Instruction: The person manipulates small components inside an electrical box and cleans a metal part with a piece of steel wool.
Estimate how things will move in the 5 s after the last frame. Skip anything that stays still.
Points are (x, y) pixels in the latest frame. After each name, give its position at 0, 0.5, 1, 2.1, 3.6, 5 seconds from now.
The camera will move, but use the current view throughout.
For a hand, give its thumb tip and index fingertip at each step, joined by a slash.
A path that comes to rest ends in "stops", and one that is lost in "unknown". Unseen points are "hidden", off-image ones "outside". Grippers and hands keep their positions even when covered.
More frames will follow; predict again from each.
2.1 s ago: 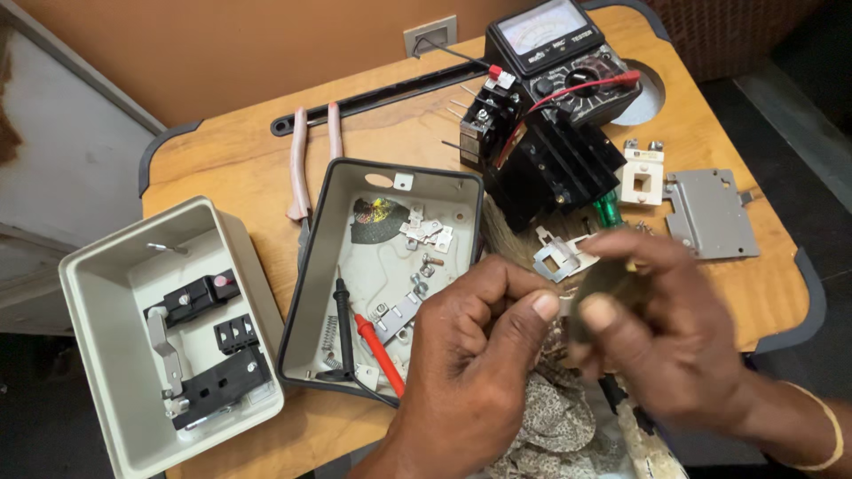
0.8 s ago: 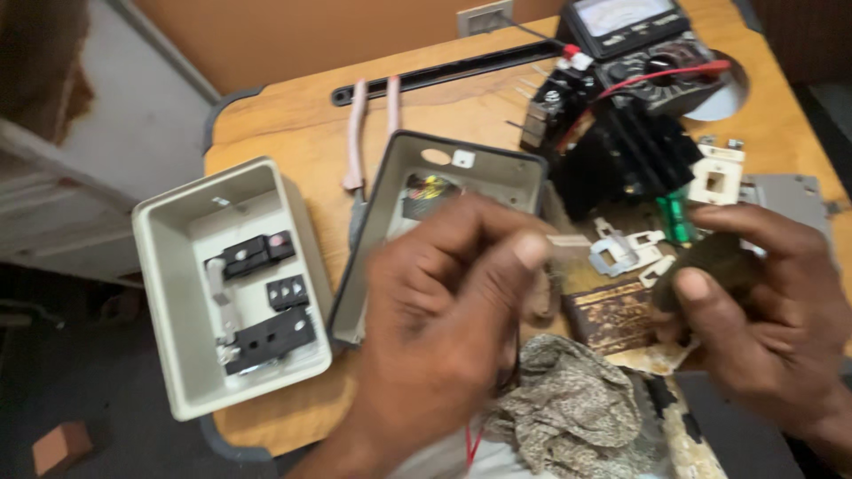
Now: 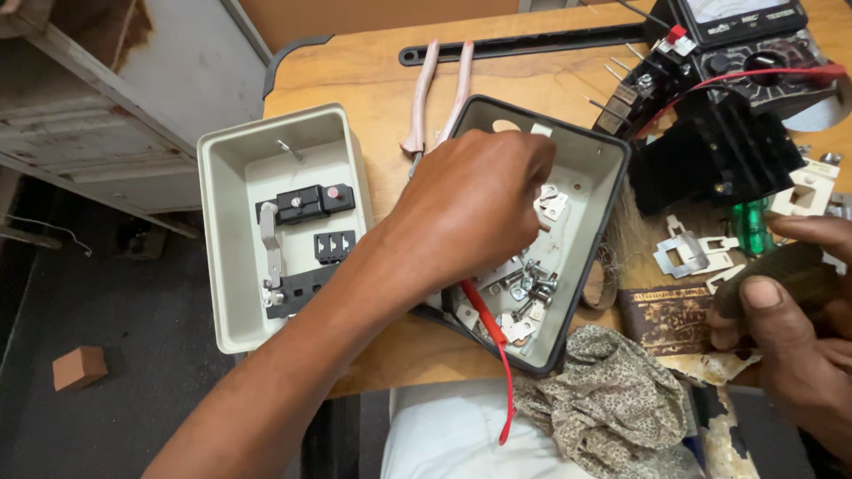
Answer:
dark green abrasive piece: (779, 277) (779, 279) (778, 283) (774, 282) (773, 286) (765, 309)
red multimeter probe: (481, 310) (503, 338) (505, 331) hidden hidden (529, 315)
left hand: (513, 195)/(523, 191) (486, 288)/(492, 268) (496, 278)/(508, 245) (503, 304)/(505, 302) (539, 302)/(536, 297) (630, 385)/(636, 366)
right hand: (752, 284)/(777, 227) (753, 291)/(792, 233) (761, 286)/(747, 309) (754, 290)/(782, 238) (743, 292)/(770, 237) (722, 334)/(763, 259)

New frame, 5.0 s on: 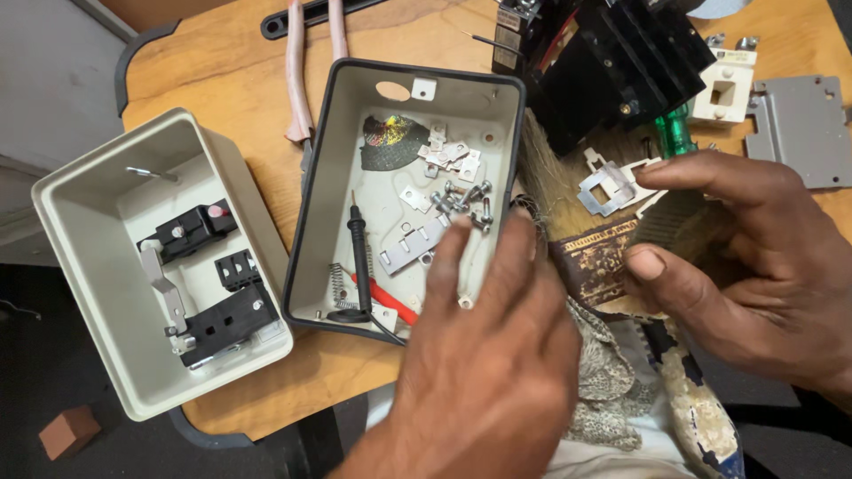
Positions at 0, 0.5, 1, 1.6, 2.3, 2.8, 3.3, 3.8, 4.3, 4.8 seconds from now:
dark green abrasive piece: (679, 226) (676, 226) (668, 221) (679, 227) (714, 229) (700, 222) (694, 210) (686, 200) (685, 211) (691, 207)
small metal contact plate: hidden hidden hidden hidden (657, 244) (650, 246) (649, 244) (645, 243) (637, 244) (646, 239)
left hand: (552, 345)/(556, 322) (551, 375)/(560, 321) (585, 364)/(560, 317) (605, 365)/(629, 323) (631, 262)/(658, 244) (639, 261)/(629, 275) (637, 254)/(629, 260) (635, 252)/(640, 252) (622, 264)/(612, 270) (620, 264)/(632, 258)
right hand: (642, 263)/(669, 171) (627, 248)/(652, 164) (631, 252)/(648, 166) (640, 260)/(650, 173) (684, 271)/(687, 172) (668, 260)/(655, 162) (674, 227)/(648, 153) (678, 234)/(645, 156) stops

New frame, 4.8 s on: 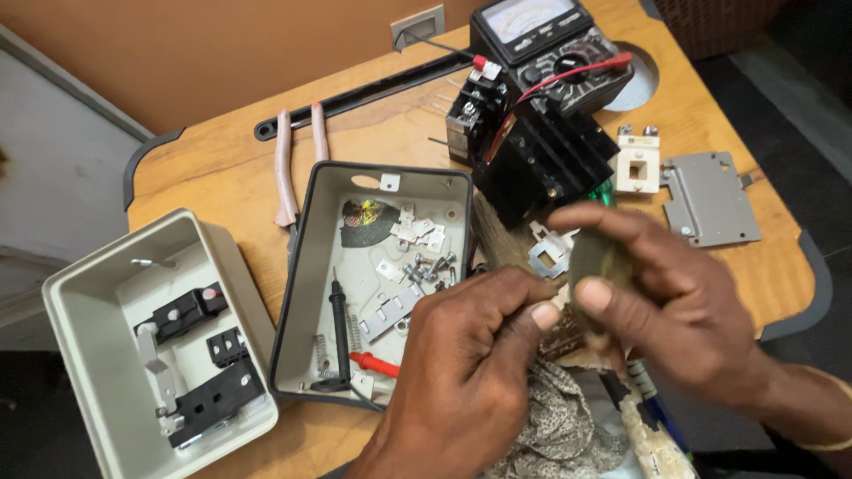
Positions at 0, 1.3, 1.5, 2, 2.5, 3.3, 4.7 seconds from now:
dark green abrasive piece: (600, 269) (590, 296) (591, 295) (597, 276) (594, 276) (608, 258) (599, 265)
right hand: (594, 291)/(562, 229) (576, 322)/(551, 263) (575, 318)/(548, 259) (587, 297)/(559, 246) (586, 294)/(560, 247) (599, 273)/(568, 221) (590, 280)/(561, 229)

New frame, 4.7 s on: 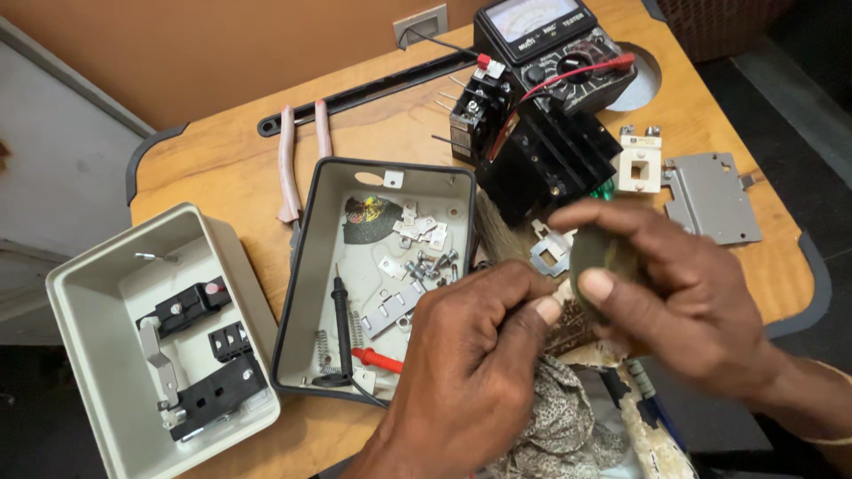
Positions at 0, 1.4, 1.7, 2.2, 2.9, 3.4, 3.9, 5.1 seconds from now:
dark green abrasive piece: (603, 263) (589, 256) (579, 255) (579, 254) (586, 279) (588, 291) (589, 277) (592, 281)
left hand: (546, 308)/(548, 319) (571, 321)/(560, 338) (552, 297)/(549, 314) (542, 298)/(542, 315) (539, 294)/(544, 317) (542, 295)/(546, 315) (539, 294)/(539, 314) (534, 298)/(547, 316)
right hand: (594, 279)/(566, 227) (589, 301)/(568, 289) (579, 304)/(557, 299) (587, 298)/(563, 299) (582, 307)/(547, 239) (577, 318)/(548, 251) (582, 299)/(557, 240) (578, 300)/(559, 248)

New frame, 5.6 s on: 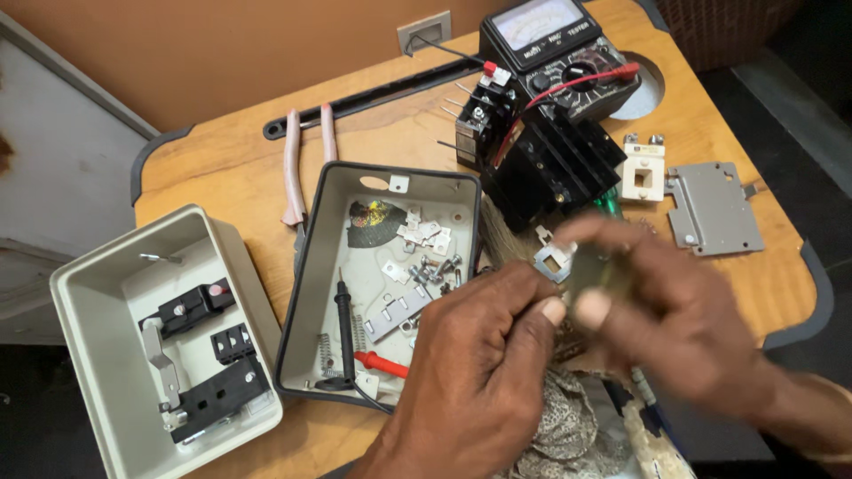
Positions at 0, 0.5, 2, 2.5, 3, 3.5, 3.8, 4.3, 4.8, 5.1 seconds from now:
dark green abrasive piece: (600, 277) (598, 279) (599, 295) (615, 265) (601, 293) (602, 294) (610, 270) (613, 267) (611, 266) (607, 286)
right hand: (592, 303)/(563, 249) (590, 302)/(563, 244) (590, 321)/(561, 261) (606, 288)/(582, 227) (588, 324)/(563, 261) (589, 323)/(564, 263) (600, 292)/(577, 237) (602, 291)/(576, 236) (600, 287)/(575, 231) (595, 309)/(566, 248)

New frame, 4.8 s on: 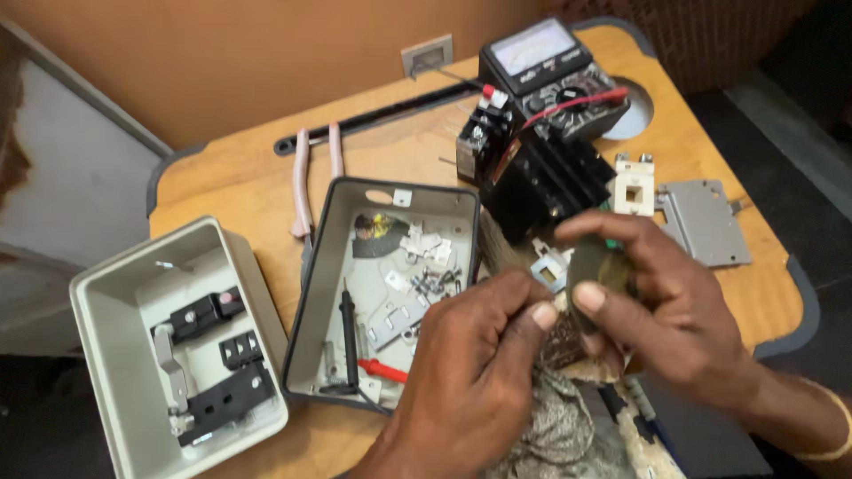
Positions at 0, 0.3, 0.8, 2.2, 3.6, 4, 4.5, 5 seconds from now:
dark green abrasive piece: (600, 271) (596, 290) (626, 274) (608, 267) (615, 270) (614, 277) (602, 295) (597, 297)
small metal contact plate: hidden hidden hidden hidden hidden hidden (495, 308) (558, 310)
left hand: (543, 310)/(546, 321) (546, 310)/(545, 323) (539, 312)/(544, 326) (394, 281)/(399, 278) (418, 396)/(421, 365) (410, 391)/(411, 369) (479, 311)/(496, 329) (550, 312)/(568, 313)
right hand: (590, 292)/(566, 237) (585, 313)/(556, 254) (616, 282)/(592, 225) (590, 282)/(588, 235) (602, 284)/(601, 237) (600, 290)/(598, 240) (593, 328)/(580, 261) (581, 334)/(563, 260)

